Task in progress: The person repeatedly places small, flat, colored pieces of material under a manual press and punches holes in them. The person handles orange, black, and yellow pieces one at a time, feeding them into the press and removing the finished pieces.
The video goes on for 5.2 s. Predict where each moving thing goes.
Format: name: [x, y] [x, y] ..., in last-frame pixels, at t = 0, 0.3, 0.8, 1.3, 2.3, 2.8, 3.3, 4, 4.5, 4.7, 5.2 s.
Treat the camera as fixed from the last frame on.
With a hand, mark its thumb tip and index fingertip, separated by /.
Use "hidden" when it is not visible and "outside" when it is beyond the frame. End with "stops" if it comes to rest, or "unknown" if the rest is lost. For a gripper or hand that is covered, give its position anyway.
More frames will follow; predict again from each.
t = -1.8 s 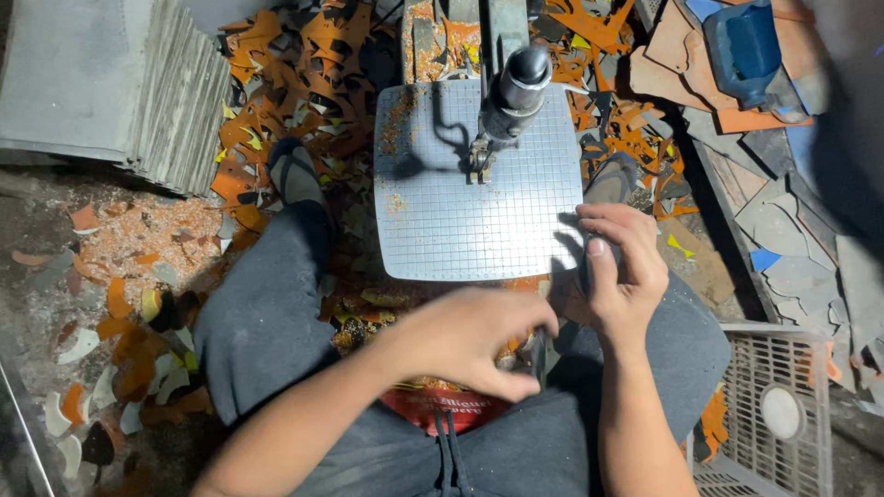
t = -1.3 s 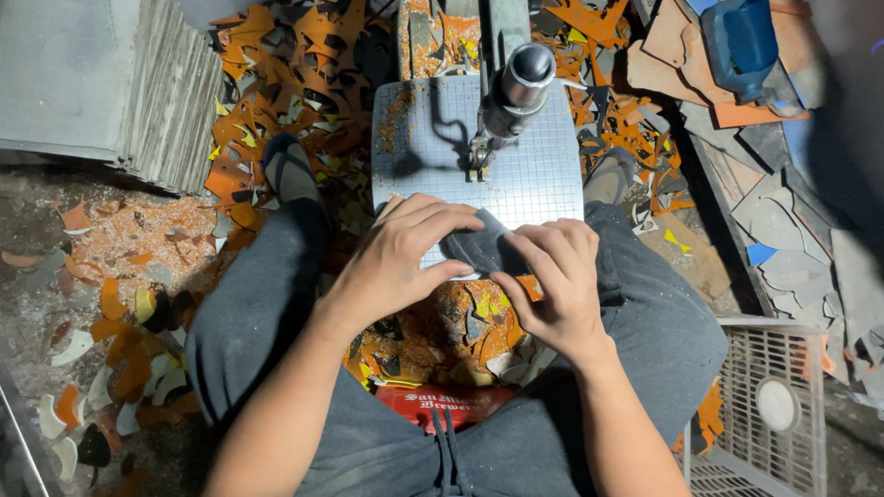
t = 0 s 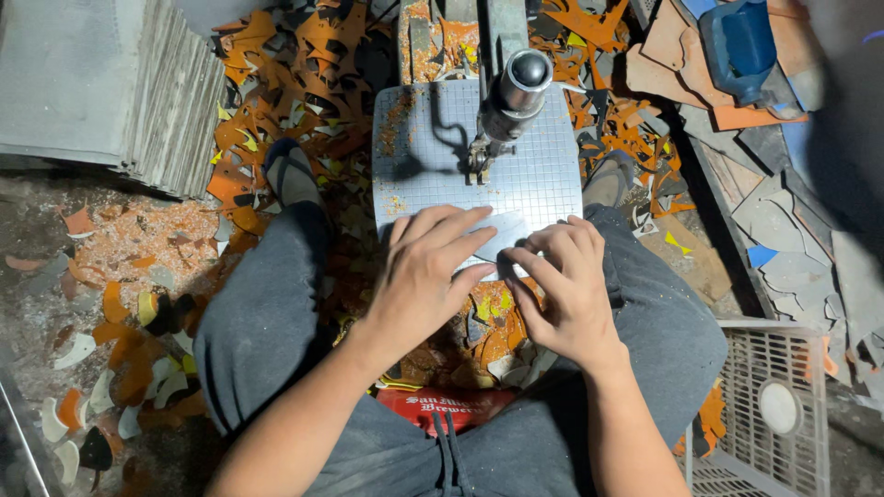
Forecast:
dark gray curved flat piece: [503, 237] [490, 230] [488, 213] [488, 212] [486, 230] [488, 212] [490, 209] [487, 207] [485, 205] [485, 204] [480, 199]
left hand: [489, 273]/[490, 227] [459, 233]/[469, 223] [477, 242]/[461, 206] [482, 241]/[463, 201] [483, 261]/[457, 201] [483, 245]/[461, 202] [483, 238]/[461, 194] [475, 232]/[462, 191] [472, 222]/[459, 181] [470, 219]/[458, 176] [462, 202]/[459, 167]
right hand: [511, 282]/[509, 251] [506, 271]/[515, 228] [501, 253]/[517, 200] [493, 246]/[515, 194] [496, 266]/[524, 213] [493, 249]/[515, 200] [490, 241]/[515, 192] [484, 239]/[515, 189] [475, 232]/[514, 188] [473, 230]/[513, 185] [464, 220]/[508, 186]

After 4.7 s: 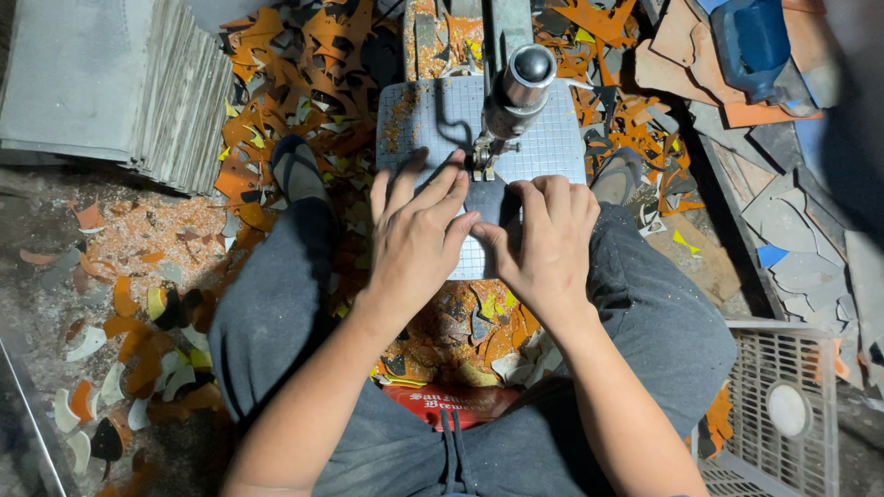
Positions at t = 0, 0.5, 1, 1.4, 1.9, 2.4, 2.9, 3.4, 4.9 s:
dark gray curved flat piece: [489, 202] [484, 197] [479, 194] [477, 190] [477, 187] [473, 180] [470, 175] [466, 167] [463, 142]
left hand: [474, 217]/[462, 174] [466, 200]/[463, 164] [460, 185]/[464, 154] [472, 216]/[450, 174] [474, 208]/[455, 176] [469, 202]/[456, 170] [468, 193]/[455, 162] [468, 188]/[453, 158] [465, 170]/[459, 139]
right hand: [477, 228]/[517, 183] [467, 218]/[512, 183] [457, 206]/[503, 184] [478, 231]/[514, 173] [490, 250]/[503, 204] [488, 246]/[498, 202] [487, 237]/[495, 196] [490, 235]/[495, 193] [512, 190]/[515, 151]

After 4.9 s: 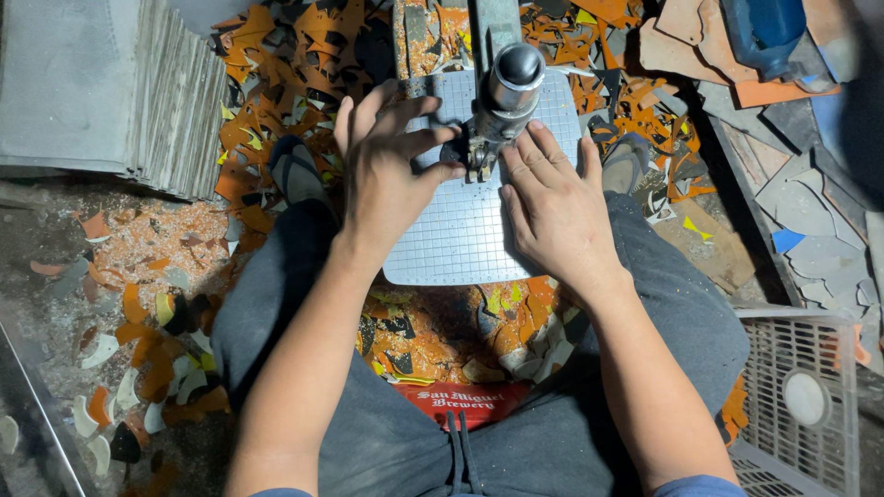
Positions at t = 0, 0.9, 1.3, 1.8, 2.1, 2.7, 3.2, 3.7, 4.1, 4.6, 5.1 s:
dark gray curved flat piece: [457, 142] [424, 129] [425, 195] hidden hidden hidden hidden hidden hidden hidden hidden
orange curved flat piece: hidden hidden hidden hidden hidden hidden hidden [507, 276] [505, 228] [492, 236] [482, 224]
left hand: [460, 171]/[452, 140] [421, 172]/[414, 150] [425, 244]/[423, 221] [441, 368]/[455, 358] [481, 361]/[480, 350] [472, 348]/[467, 347] [463, 323]/[467, 318] [492, 266]/[494, 254] [431, 218]/[426, 203] [463, 234]/[461, 211] [481, 256]/[465, 202]
right hand: [510, 191]/[511, 150] [514, 191]/[511, 147] [565, 191]/[585, 143] [717, 320]/[749, 311] [611, 336]/[613, 320] [496, 334]/[503, 313] [499, 338]/[501, 312] [556, 294]/[547, 274] [541, 240]/[542, 234] [526, 245]/[534, 219] [503, 254]/[514, 220]

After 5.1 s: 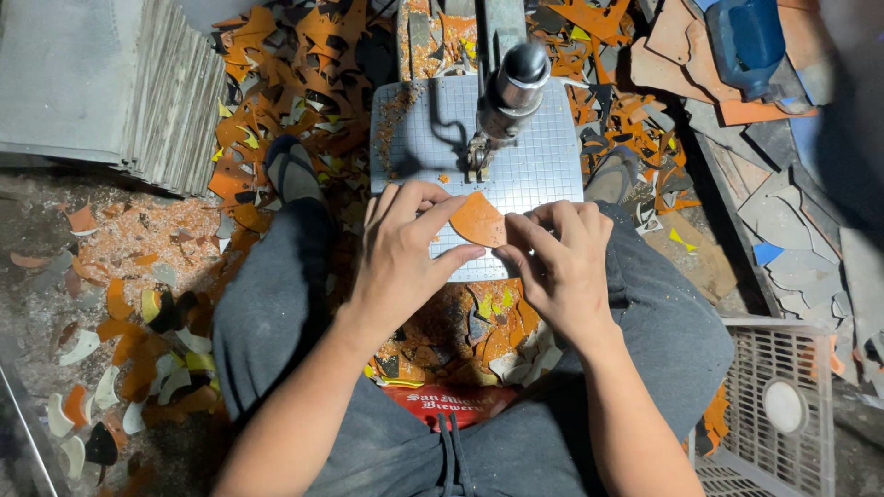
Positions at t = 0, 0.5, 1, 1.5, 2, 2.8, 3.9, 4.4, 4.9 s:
orange curved flat piece: [479, 221] [475, 205] [475, 204] [475, 201] [473, 196] [465, 187] [462, 174] [469, 184] [469, 185]
left hand: [477, 252]/[464, 199] [476, 229]/[457, 178] [474, 226]/[457, 178] [474, 223]/[460, 178] [470, 220]/[458, 174] [458, 208]/[454, 167] [450, 191]/[453, 142] [483, 218]/[450, 166] [466, 208]/[451, 170]
right hand: [498, 251]/[510, 218] [492, 236]/[506, 203] [492, 235]/[505, 203] [490, 229]/[507, 205] [487, 224]/[502, 213] [475, 217]/[489, 209] [462, 204]/[483, 197] [484, 227]/[505, 221] [484, 222]/[515, 213]

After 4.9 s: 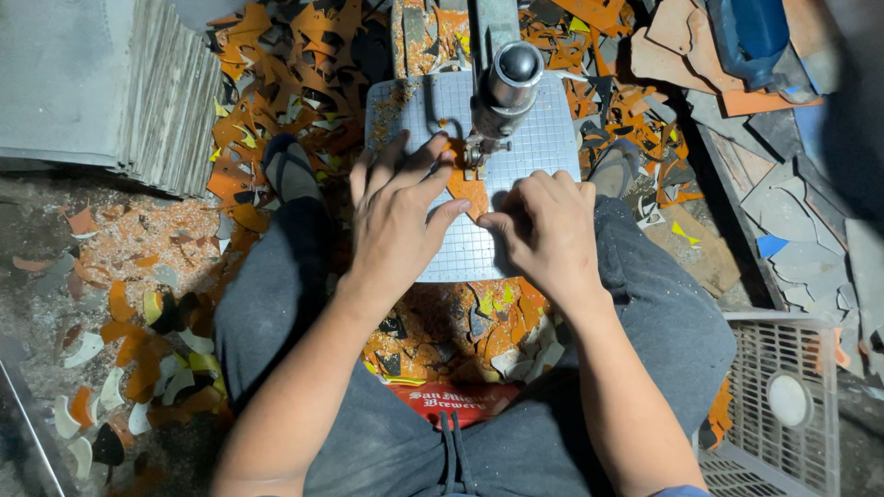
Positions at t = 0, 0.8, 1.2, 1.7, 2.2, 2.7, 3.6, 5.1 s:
orange curved flat piece: [466, 185] [465, 180] [464, 177] [462, 172] [458, 163] [458, 158] [460, 155] [463, 137]
left hand: [463, 208]/[447, 169] [467, 203]/[446, 166] [468, 200]/[447, 161] [463, 197]/[448, 153] [461, 191]/[448, 155] [458, 185]/[451, 144] [468, 204]/[447, 168] [461, 180]/[453, 154]
right hand: [481, 222]/[512, 212] [480, 215]/[529, 210] [478, 211]/[531, 210] [474, 208]/[525, 198] [471, 208]/[500, 160] [463, 199]/[494, 157] [509, 201]/[502, 150] [504, 190]/[502, 149]

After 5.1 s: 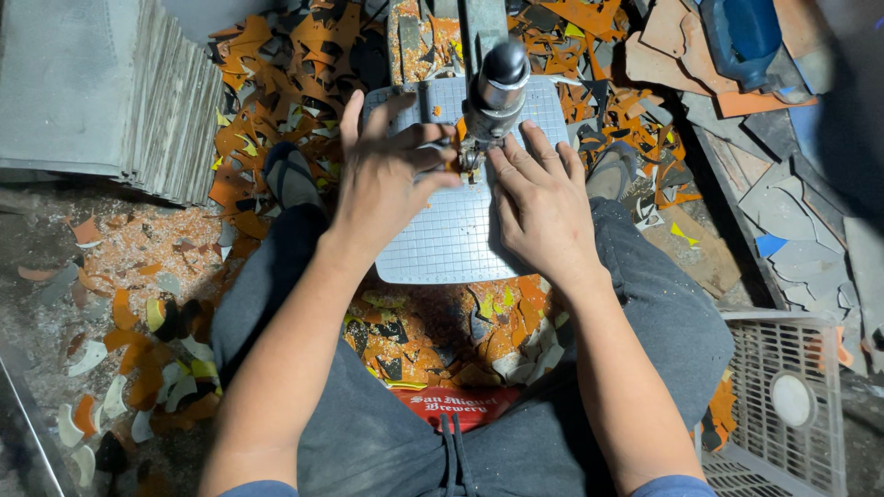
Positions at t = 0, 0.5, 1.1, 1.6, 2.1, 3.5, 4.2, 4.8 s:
orange curved flat piece: [459, 141] [422, 150] [465, 256] hidden hidden hidden hidden hidden
dark brown textured flat piece: hidden hidden hidden hidden hidden [491, 248] [512, 244] [490, 254]
left hand: [457, 183]/[449, 158] [432, 202]/[413, 176] [448, 274]/[457, 257] [460, 357]/[462, 351] [456, 352]/[458, 340] [461, 239]/[471, 242] [488, 279]/[490, 253] [453, 238]/[457, 219]
right hand: [500, 192]/[497, 153] [508, 176]/[517, 130] [499, 298]/[484, 271] [669, 316]/[687, 308] [511, 350]/[492, 318] [512, 251]/[510, 236] [525, 255]/[530, 293] [512, 293]/[514, 242]

